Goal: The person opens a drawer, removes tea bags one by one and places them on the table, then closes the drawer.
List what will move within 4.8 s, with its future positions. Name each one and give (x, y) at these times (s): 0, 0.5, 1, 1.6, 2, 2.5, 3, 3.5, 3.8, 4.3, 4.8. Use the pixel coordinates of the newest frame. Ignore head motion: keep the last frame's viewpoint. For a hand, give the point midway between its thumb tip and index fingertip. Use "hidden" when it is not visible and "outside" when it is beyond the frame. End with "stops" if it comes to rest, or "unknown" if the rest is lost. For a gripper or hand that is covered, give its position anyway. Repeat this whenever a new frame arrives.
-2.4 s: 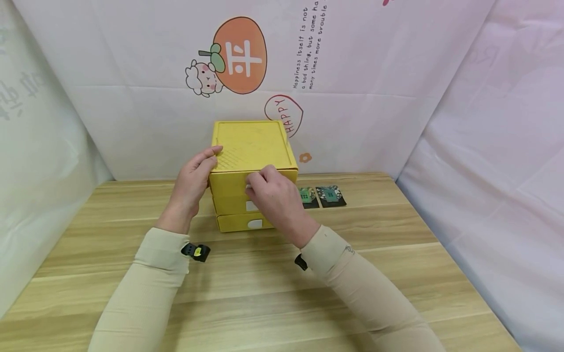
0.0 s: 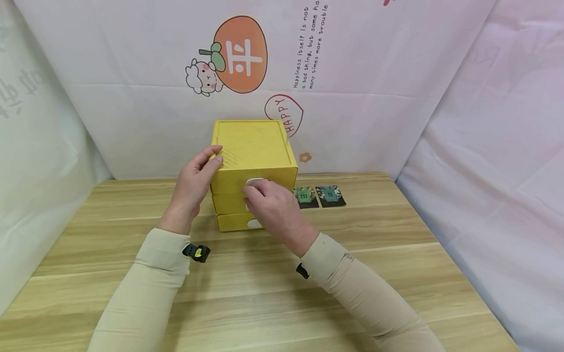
yellow plastic drawer with white handle: (243, 203) (243, 203) (243, 204) (243, 204) (244, 207) (245, 211) (246, 214) (250, 217) (253, 219) (254, 222) (255, 225)
right hand: (251, 194) (252, 199) (255, 201) (257, 202) (258, 205) (259, 212) (259, 218) (262, 224) (263, 227) (264, 232) (264, 238)

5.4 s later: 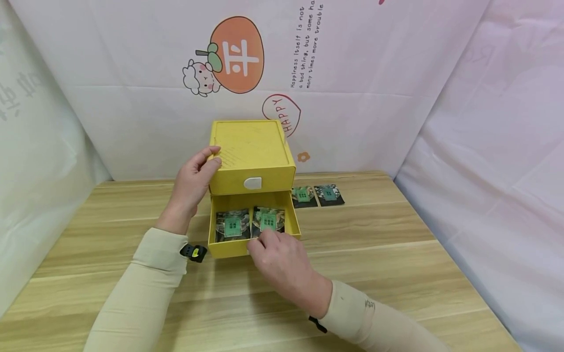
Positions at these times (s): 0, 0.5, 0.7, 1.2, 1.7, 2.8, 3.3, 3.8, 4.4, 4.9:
right hand: (265, 244) (265, 249) (265, 251) (265, 256) (264, 259) (256, 264) (259, 246) (264, 225) (266, 224) (272, 232)

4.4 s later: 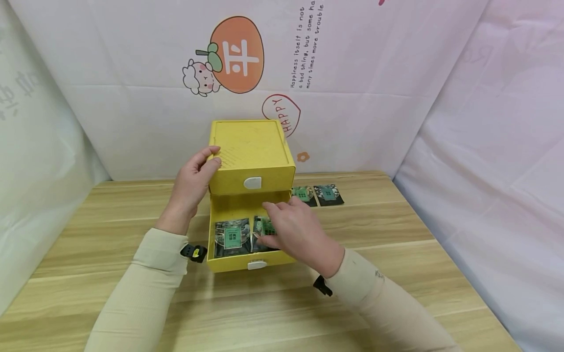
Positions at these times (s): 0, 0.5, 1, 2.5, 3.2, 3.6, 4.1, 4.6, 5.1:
green and black tea bag: (268, 231) (268, 231) (267, 232) (267, 231) (267, 230) (266, 229) (267, 217) (279, 206) (298, 195)
right hand: (266, 224) (271, 232) (275, 237) (277, 236) (276, 230) (274, 230) (272, 220) (285, 208) (304, 193)

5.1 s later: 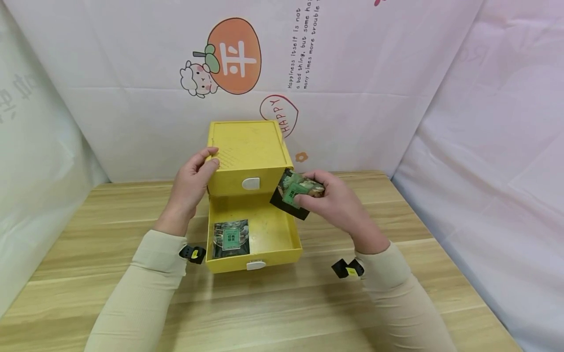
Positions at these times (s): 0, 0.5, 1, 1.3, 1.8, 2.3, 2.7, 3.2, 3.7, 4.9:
green and black tea bag: (295, 194) (311, 184) (318, 181) (318, 183) (311, 194) (307, 201) (306, 208) (305, 215) (306, 218) (306, 220)
right hand: (302, 192) (321, 180) (328, 177) (329, 179) (323, 190) (318, 198) (317, 205) (317, 211) (317, 213) (324, 219)

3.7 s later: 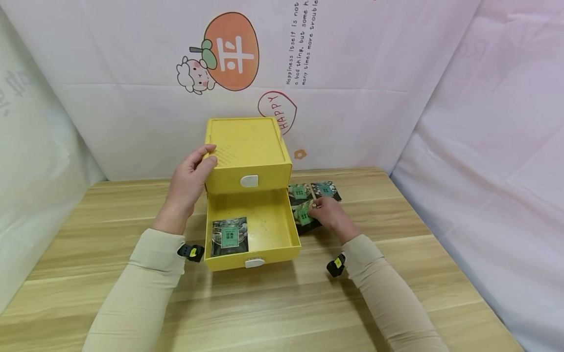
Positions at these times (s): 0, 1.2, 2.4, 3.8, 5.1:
right hand: (316, 210) (323, 216) (324, 217) (322, 202) (284, 196)

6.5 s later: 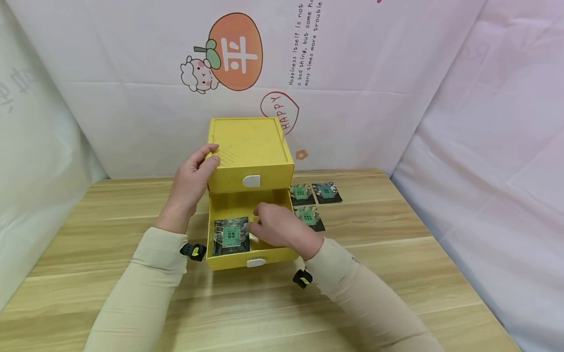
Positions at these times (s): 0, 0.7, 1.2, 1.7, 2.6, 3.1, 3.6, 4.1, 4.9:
green and black tea bag: (232, 236) (232, 236) (231, 236) (230, 235) (230, 231) (232, 226) (237, 216) (251, 206) (284, 182)
right hand: (256, 219) (250, 224) (249, 224) (245, 222) (246, 221) (250, 218) (255, 216) (267, 209) (302, 184)

